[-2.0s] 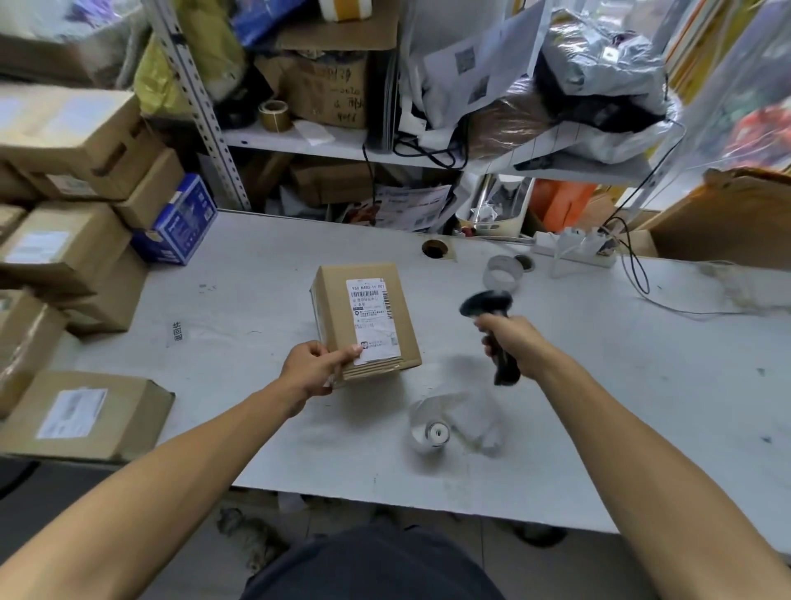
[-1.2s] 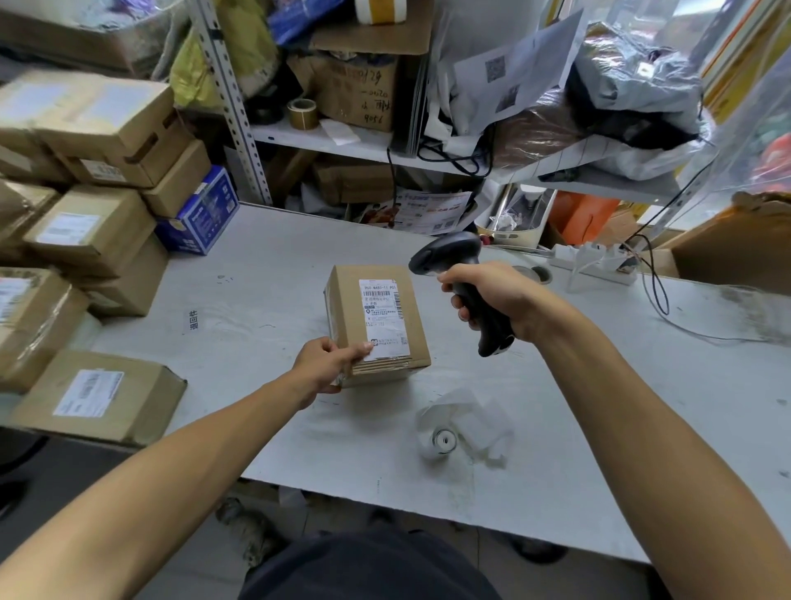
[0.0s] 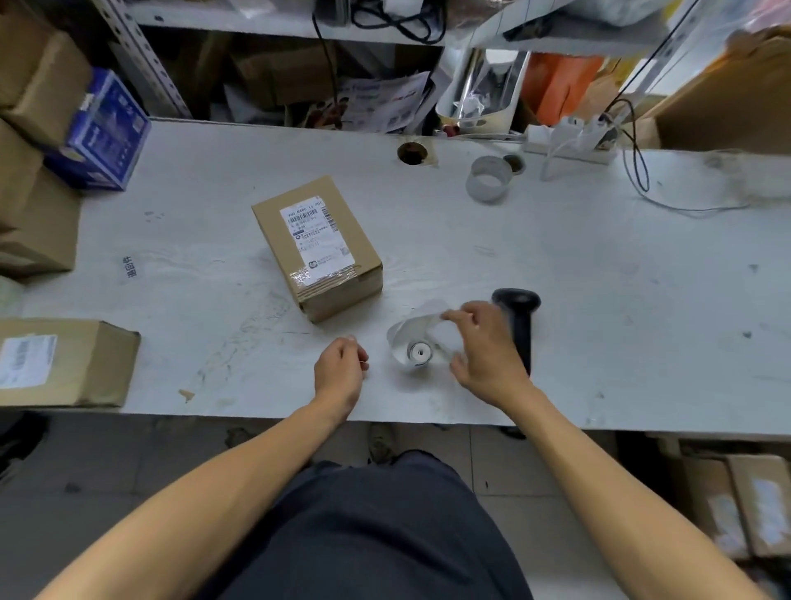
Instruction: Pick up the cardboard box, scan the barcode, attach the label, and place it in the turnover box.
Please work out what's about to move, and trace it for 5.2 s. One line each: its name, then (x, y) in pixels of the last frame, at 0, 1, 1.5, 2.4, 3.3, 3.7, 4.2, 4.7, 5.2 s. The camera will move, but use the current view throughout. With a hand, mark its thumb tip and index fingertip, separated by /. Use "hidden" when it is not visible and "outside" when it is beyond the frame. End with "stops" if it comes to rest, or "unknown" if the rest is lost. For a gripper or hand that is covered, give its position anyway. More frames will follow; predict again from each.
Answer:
small cardboard box with white shipping label: (318, 247) (318, 247) (318, 247) (308, 243) (525, 234) outside outside outside outside
white return sticker: hidden hidden (352, 311) (325, 256) (510, 278) outside outside outside outside
left hand: (346, 339)/(363, 357) (395, 349)/(402, 348) (349, 315)/(331, 337) (283, 281)/(278, 285) (467, 292)/(466, 220) (747, 541)/(785, 469) outside outside outside
right hand: (460, 354)/(450, 314) (402, 351)/(401, 345) (401, 342)/(426, 313) (323, 259)/(331, 207) (530, 312)/(576, 269) outside outside outside outside

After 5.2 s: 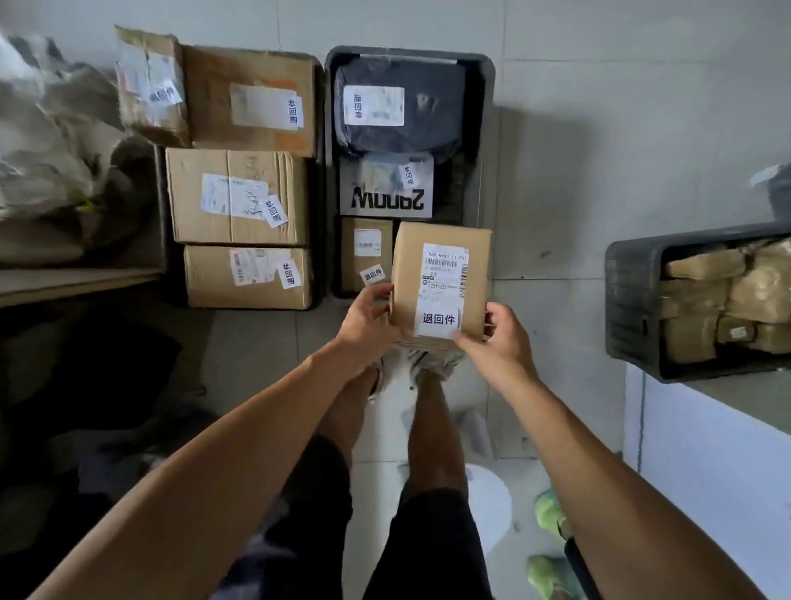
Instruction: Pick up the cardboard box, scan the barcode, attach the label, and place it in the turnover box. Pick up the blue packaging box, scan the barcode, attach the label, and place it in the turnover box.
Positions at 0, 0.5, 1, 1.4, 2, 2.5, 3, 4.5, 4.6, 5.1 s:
small cardboard box with white shipping label: (440, 285) (426, 247) (423, 250) (422, 257) (422, 257) hidden hidden hidden hidden hidden
white return sticker: (439, 319) (426, 270) (421, 275) (420, 276) (420, 276) hidden hidden hidden hidden hidden
left hand: (414, 343)/(394, 297) (410, 280)/(396, 256) (401, 268)/(394, 252) (401, 270)/(400, 256) outside unknown
right hand: (451, 333)/(478, 308) (425, 264)/(447, 261) (426, 280)/(454, 249) (453, 265)/(456, 251) (358, 221)/(356, 158) unknown

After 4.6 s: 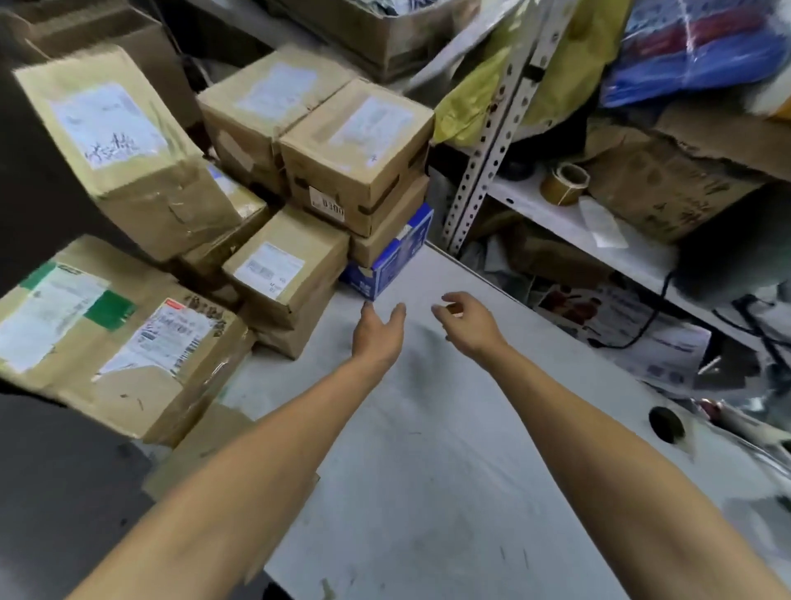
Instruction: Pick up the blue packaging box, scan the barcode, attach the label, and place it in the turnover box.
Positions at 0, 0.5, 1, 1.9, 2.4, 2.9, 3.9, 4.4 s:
blue packaging box: (394, 255) (399, 246) (405, 257) (509, 368) (578, 408) (618, 453) (685, 555) (671, 577)
left hand: (403, 301)/(366, 296) (379, 258)/(356, 267) (378, 276)/(363, 277) (507, 394)/(490, 390) (558, 414)/(504, 409) (563, 454)/(533, 465) (623, 534)/(577, 512) (660, 497)/(606, 453)
right hand: (432, 304)/(442, 298) (402, 226)/(428, 234) (410, 240)/(429, 232) (533, 335)/(544, 321) (625, 382)/(629, 370) (783, 473)/(765, 448) outside outside

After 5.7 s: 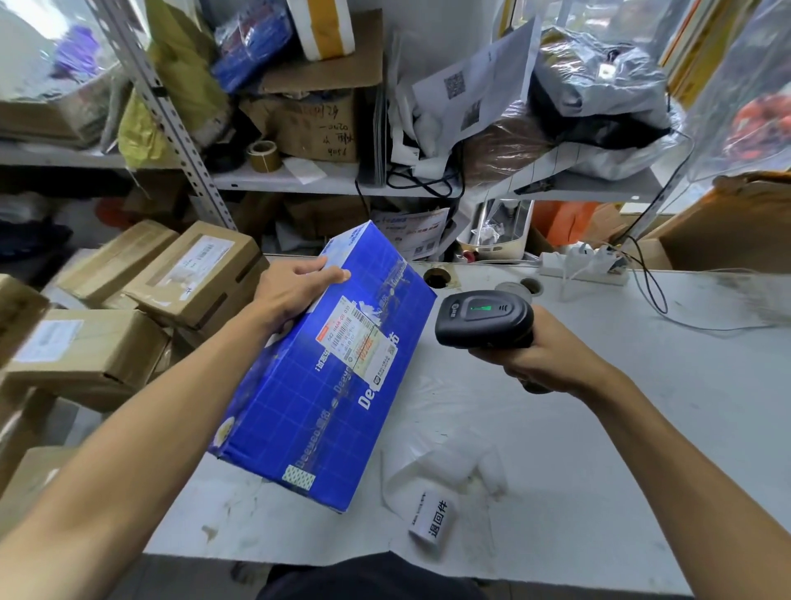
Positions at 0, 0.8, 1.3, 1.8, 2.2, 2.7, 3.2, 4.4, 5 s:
black handheld barcode scanner: (494, 330) (520, 350) (560, 442) (569, 456) stops
roll of white return labels: (431, 517) (431, 517) (431, 517) (428, 514) (439, 457) (427, 446) (428, 447) (422, 451) (422, 451)
blue packaging box: (334, 365) (341, 376) (351, 362) (338, 363) (333, 360) (333, 360) (333, 360) (333, 360) (323, 361)
white return sticker: hidden hidden hidden hidden hidden hidden hidden (372, 398) (317, 381)
left hand: (346, 272)/(325, 260) (358, 285)/(338, 277) (358, 288)/(354, 299) (332, 334)/(323, 314) (411, 460)/(408, 429) (420, 448)/(417, 434) (415, 440)/(404, 421) (357, 392)/(340, 405) (273, 422)/(222, 436)
right hand: (472, 348)/(463, 320) (502, 364)/(501, 353) (545, 445)/(562, 449) (414, 546)/(419, 479) (454, 444)/(440, 452) (443, 424)/(417, 439) (433, 446)/(423, 442) (365, 394)/(358, 373) (358, 311)/(382, 275)

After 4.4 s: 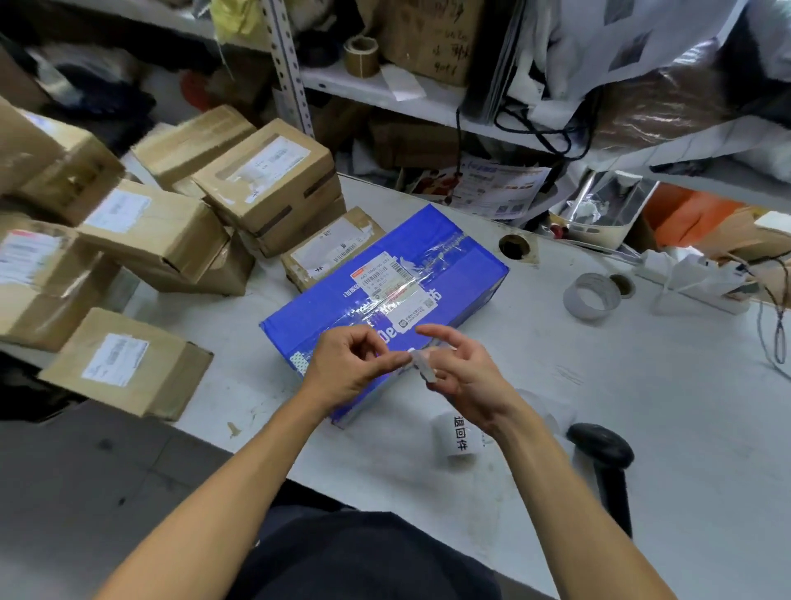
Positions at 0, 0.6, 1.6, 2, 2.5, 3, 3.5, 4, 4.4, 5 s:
blue packaging box: (389, 303) (377, 308) (591, 423) outside outside outside outside outside outside outside
white return sticker: (421, 365) (364, 325) (529, 398) outside outside outside outside outside outside outside
left hand: (408, 355)/(385, 361) (312, 354)/(261, 349) (456, 355)/(466, 331) outside outside outside outside outside outside outside
right hand: (416, 360)/(411, 333) (426, 264)/(462, 230) (762, 538)/outside outside outside outside outside outside outside outside

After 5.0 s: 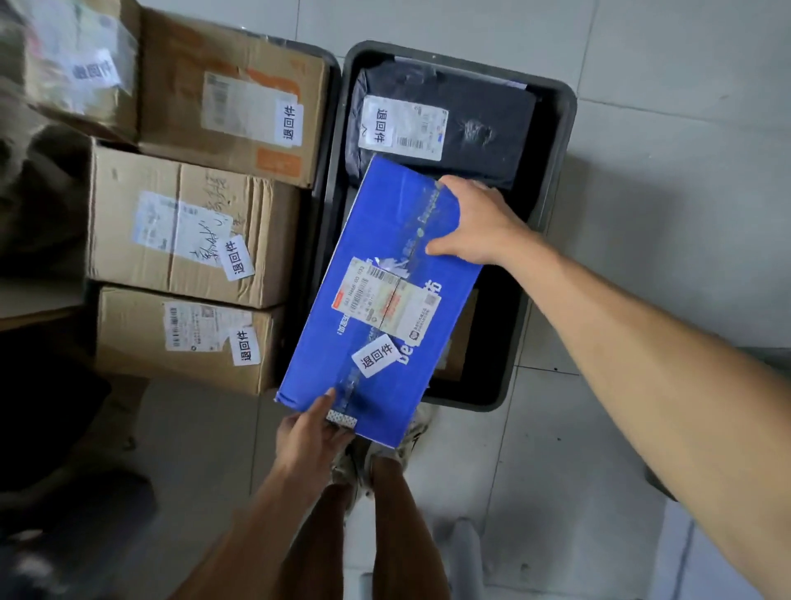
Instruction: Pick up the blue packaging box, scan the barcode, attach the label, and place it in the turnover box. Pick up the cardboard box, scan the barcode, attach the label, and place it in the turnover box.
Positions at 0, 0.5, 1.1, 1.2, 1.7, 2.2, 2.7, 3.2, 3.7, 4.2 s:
blue packaging box: (386, 301) (382, 270) (378, 269) (377, 270) (370, 292) (370, 292) hidden hidden hidden hidden
white return sticker: (376, 356) (381, 322) (375, 313) (374, 313) (371, 331) (371, 331) hidden hidden hidden hidden
left hand: (335, 393)/(335, 392) (347, 370)/(347, 375) (341, 368)/(340, 368) (339, 376)/(339, 374) unknown
right hand: (423, 249)/(436, 193) (406, 225)/(420, 158) (406, 253)/(419, 240) (406, 265)/(419, 245) unknown

